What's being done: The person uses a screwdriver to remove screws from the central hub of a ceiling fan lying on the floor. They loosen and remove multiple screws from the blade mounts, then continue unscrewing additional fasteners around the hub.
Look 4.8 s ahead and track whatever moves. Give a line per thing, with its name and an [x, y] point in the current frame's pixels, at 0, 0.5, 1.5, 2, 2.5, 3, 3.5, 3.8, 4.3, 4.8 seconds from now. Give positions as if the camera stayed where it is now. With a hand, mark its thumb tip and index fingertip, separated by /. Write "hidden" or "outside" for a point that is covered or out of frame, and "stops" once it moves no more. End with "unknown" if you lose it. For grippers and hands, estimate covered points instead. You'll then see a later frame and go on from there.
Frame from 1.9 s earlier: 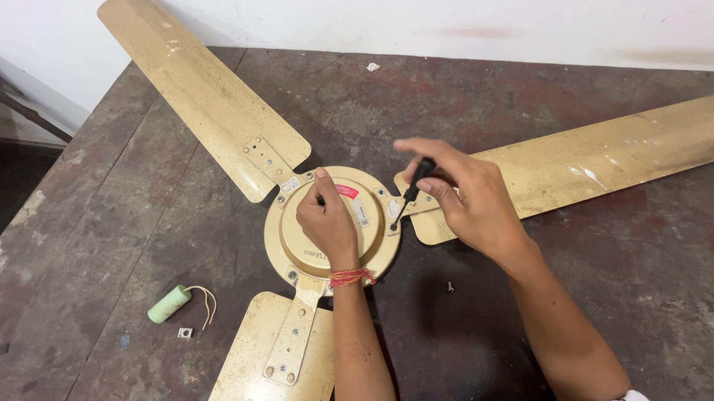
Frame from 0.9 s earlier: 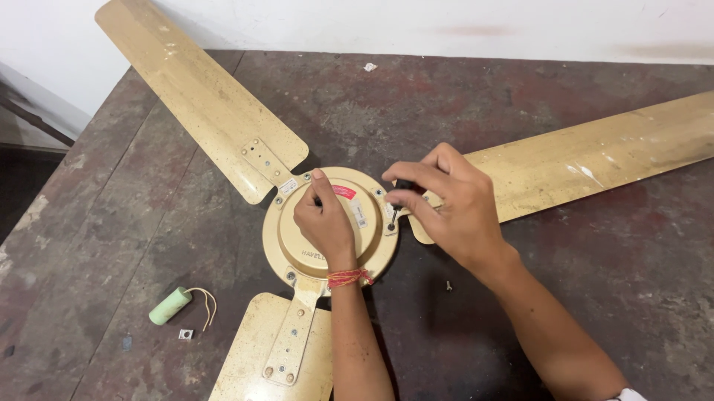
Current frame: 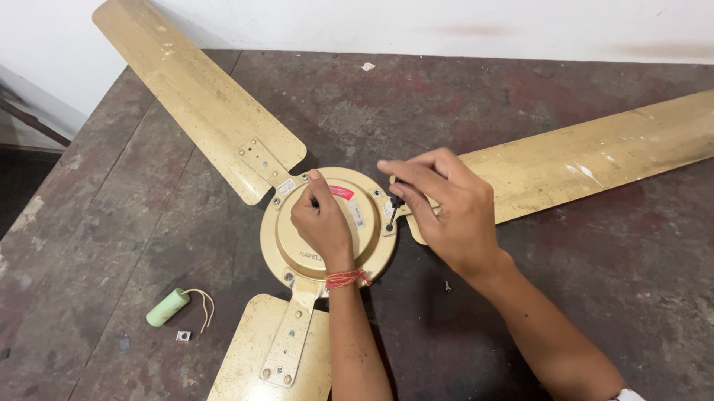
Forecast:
black-handled screwdriver: [397, 202] [393, 204] [400, 196] [394, 210] [389, 193] [382, 188] [393, 194] [384, 193] [370, 192] hidden
right hand: [397, 185]/[385, 161] [383, 195]/[378, 172] [403, 185]/[393, 161] [382, 192]/[382, 170] [378, 201]/[377, 167] [377, 198]/[371, 163] [386, 190]/[380, 163] [376, 218]/[371, 181] [373, 218]/[348, 180] [357, 216]/[356, 180]

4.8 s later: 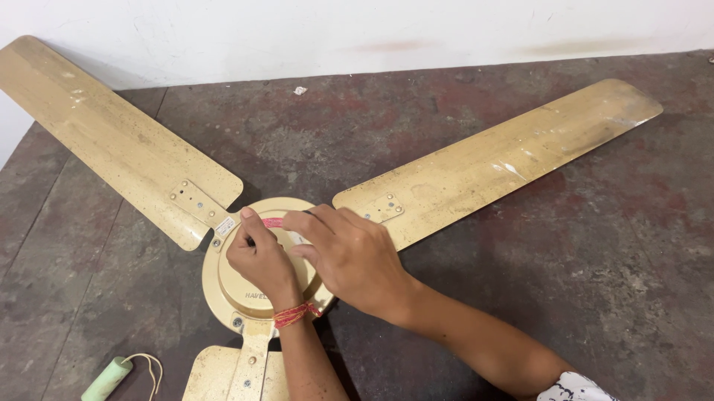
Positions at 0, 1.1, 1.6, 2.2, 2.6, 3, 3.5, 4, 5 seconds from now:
black-handled screwdriver: hidden [359, 207] [379, 224] [364, 223] [359, 221] stops
right hand: [296, 252]/[288, 217] [353, 195]/[367, 183] [378, 217]/[389, 213] [358, 227]/[370, 236] [355, 224]/[368, 232] [354, 221]/[370, 231] [356, 220]/[372, 229] [359, 223]/[374, 233] [362, 220]/[375, 228]

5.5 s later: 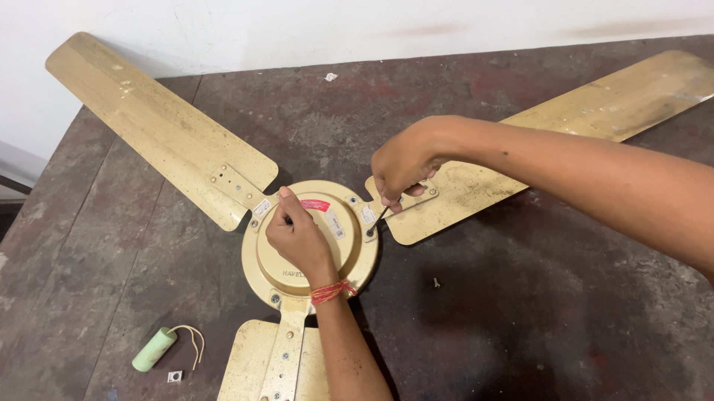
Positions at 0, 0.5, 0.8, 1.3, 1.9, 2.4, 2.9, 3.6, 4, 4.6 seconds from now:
black-handled screwdriver: [388, 205] [375, 218] [377, 223] [380, 230] [384, 239] [396, 217] [368, 221] [382, 232] [390, 239] [393, 152]
right hand: [390, 205]/[404, 214] [394, 202]/[396, 202] [368, 231]/[370, 228] [376, 263]/[389, 253] [405, 257]/[391, 237] [402, 210]/[408, 219] [374, 208]/[379, 209] [386, 262]/[383, 247] [421, 249]/[405, 229] [394, 165]/[406, 143]

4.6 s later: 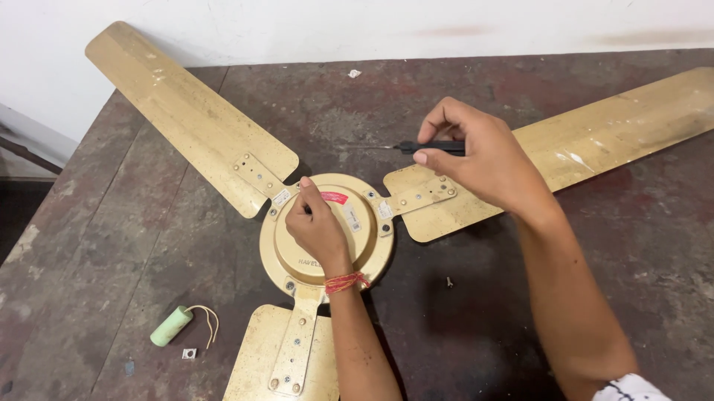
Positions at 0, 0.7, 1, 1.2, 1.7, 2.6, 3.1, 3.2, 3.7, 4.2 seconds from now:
black-handled screwdriver: [415, 147] [400, 183] [402, 182] [398, 185] [392, 208] [392, 203] [395, 192] [396, 194] [387, 200] [390, 196]
right hand: [415, 160]/[428, 139] [397, 179]/[396, 156] [398, 179]/[401, 155] [394, 183]/[397, 158] [397, 213]/[377, 200] [396, 200]/[379, 183] [385, 189]/[380, 158] [387, 191]/[381, 162] [383, 200]/[369, 175] [391, 191]/[376, 167]

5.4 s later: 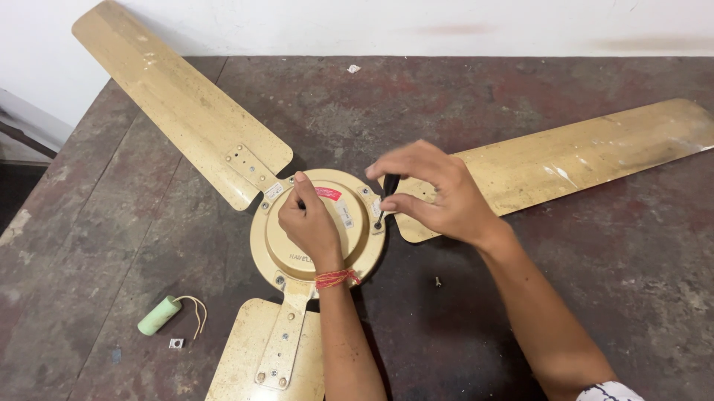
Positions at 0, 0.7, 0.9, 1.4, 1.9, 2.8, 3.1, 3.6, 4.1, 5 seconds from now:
black-handled screwdriver: [388, 193] [376, 203] [386, 192] [384, 195] [387, 190] [389, 192] [386, 193] [389, 190] [382, 196] [389, 192]
right hand: [381, 200]/[374, 173] [374, 221]/[357, 192] [377, 191]/[371, 161] [394, 186]/[377, 168] [383, 184]/[386, 158] [382, 186]/[379, 160] [389, 182]/[382, 166] [379, 190]/[382, 165] [383, 190]/[370, 171] [384, 181]/[381, 161]

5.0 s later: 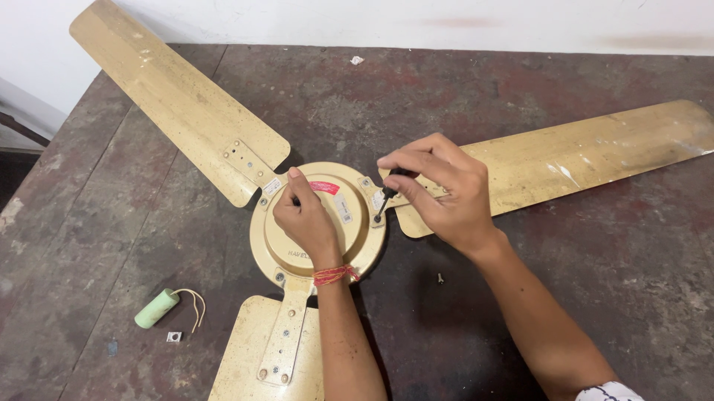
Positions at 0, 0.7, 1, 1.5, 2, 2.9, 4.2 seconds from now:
black-handled screwdriver: [390, 189] [386, 187] [376, 193] [388, 185] [393, 185] [380, 193] [382, 190]
right hand: [386, 178]/[384, 158] [390, 177]/[381, 147] [376, 193]/[366, 164] [389, 177]/[385, 147] [391, 170]/[390, 145] [384, 183]/[368, 166] [382, 178]/[375, 156]

